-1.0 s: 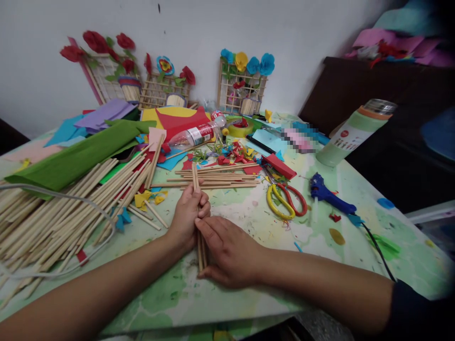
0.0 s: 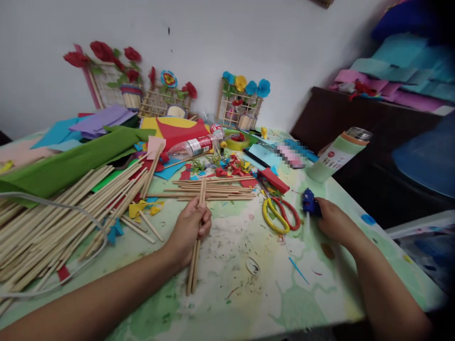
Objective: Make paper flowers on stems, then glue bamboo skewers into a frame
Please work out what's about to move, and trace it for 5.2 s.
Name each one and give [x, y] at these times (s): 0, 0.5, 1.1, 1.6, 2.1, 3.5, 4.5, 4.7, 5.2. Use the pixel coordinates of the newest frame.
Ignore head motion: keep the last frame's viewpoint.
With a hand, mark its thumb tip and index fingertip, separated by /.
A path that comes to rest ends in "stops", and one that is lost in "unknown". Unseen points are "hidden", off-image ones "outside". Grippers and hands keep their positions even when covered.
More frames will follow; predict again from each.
small bunch of bamboo skewers: [198, 233] [201, 240] [201, 243] [205, 241] stops
blue hot glue gun: [311, 204] [311, 192] [255, 200] [265, 202] [262, 211] stops
left hand: [210, 204]/[210, 200] [216, 210]/[220, 206] [219, 215]/[219, 211] [222, 215]/[220, 210] [227, 218]/[227, 213] stops
right hand: [324, 218]/[313, 200] [310, 210]/[310, 187] [263, 202]/[250, 208] [264, 206]/[253, 217] [257, 216]/[247, 229] [257, 212]/[256, 236] stops

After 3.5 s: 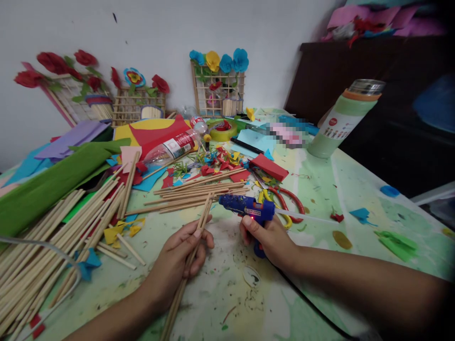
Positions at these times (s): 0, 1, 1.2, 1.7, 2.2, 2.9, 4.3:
small bunch of bamboo skewers: [189, 262] [189, 263] [189, 263] [189, 264] [189, 264] [212, 267] [213, 269]
blue hot glue gun: [251, 208] [253, 208] [252, 209] [252, 211] [252, 213] [267, 200] [267, 201]
left hand: [205, 227]/[213, 219] [207, 228]/[214, 219] [206, 228]/[214, 219] [207, 228]/[214, 218] [208, 228]/[212, 217] [223, 252]/[234, 244] [226, 252]/[235, 245]

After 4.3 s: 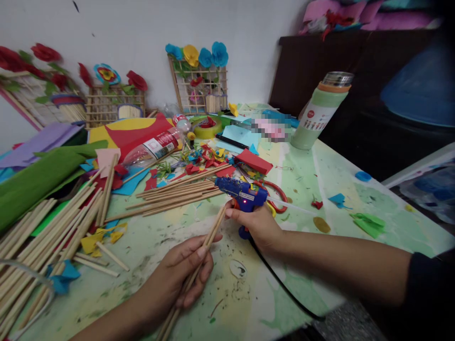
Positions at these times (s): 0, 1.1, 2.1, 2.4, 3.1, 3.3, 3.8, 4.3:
small bunch of bamboo skewers: [198, 266] [153, 234] [134, 223] [134, 221] [122, 220] [119, 219] [117, 215] [155, 192]
blue hot glue gun: [244, 194] [208, 261] [199, 285] [200, 282] [201, 283] [201, 284] [212, 268] [238, 188]
left hand: [210, 248]/[220, 240] [147, 208]/[152, 203] [130, 199]/[134, 193] [130, 200]/[134, 193] [116, 195]/[121, 192] [111, 194]/[114, 192] [107, 194]/[108, 189] [147, 171]/[145, 167]
right hand: [227, 211]/[229, 209] [207, 284]/[222, 271] [200, 299]/[217, 287] [201, 295]/[218, 286] [200, 299]/[220, 287] [201, 300]/[221, 288] [211, 279]/[227, 271] [242, 197]/[249, 185]

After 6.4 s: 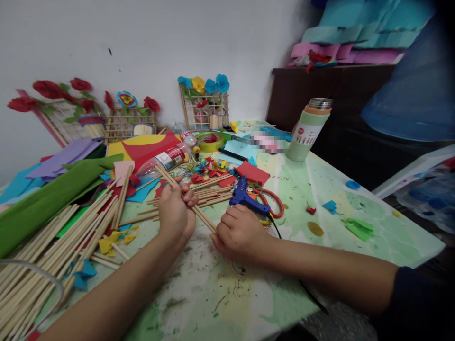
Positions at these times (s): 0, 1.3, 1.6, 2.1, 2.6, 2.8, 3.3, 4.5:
right hand: [212, 234]/[223, 235] [213, 234]/[222, 234] [213, 235]/[223, 234] [214, 235]/[223, 235] [214, 235]/[223, 235] [213, 236]/[223, 236] [216, 234]/[225, 236] [221, 227]/[228, 236]

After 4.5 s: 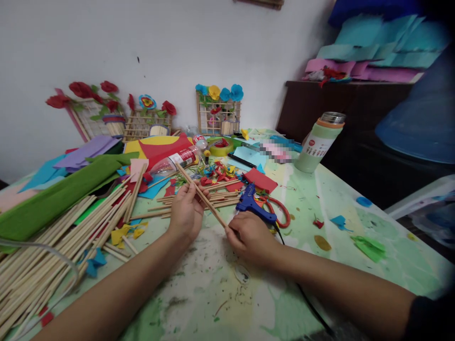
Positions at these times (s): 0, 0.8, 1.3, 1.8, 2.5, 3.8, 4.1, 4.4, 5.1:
small bunch of bamboo skewers: [202, 196] [196, 208] [197, 210] [198, 208] [199, 209] [210, 201] stops
left hand: [195, 185]/[197, 184] [186, 183]/[190, 187] [185, 184]/[190, 188] [188, 187]/[191, 190] [189, 193]/[189, 199] [193, 193]/[196, 190] [195, 193]/[196, 192] stops
right hand: [227, 230]/[233, 240] [229, 225]/[234, 236] [213, 257]/[227, 244] [221, 238]/[231, 240] [228, 232]/[236, 235] [243, 213]/[245, 218] [244, 210]/[247, 214] stops

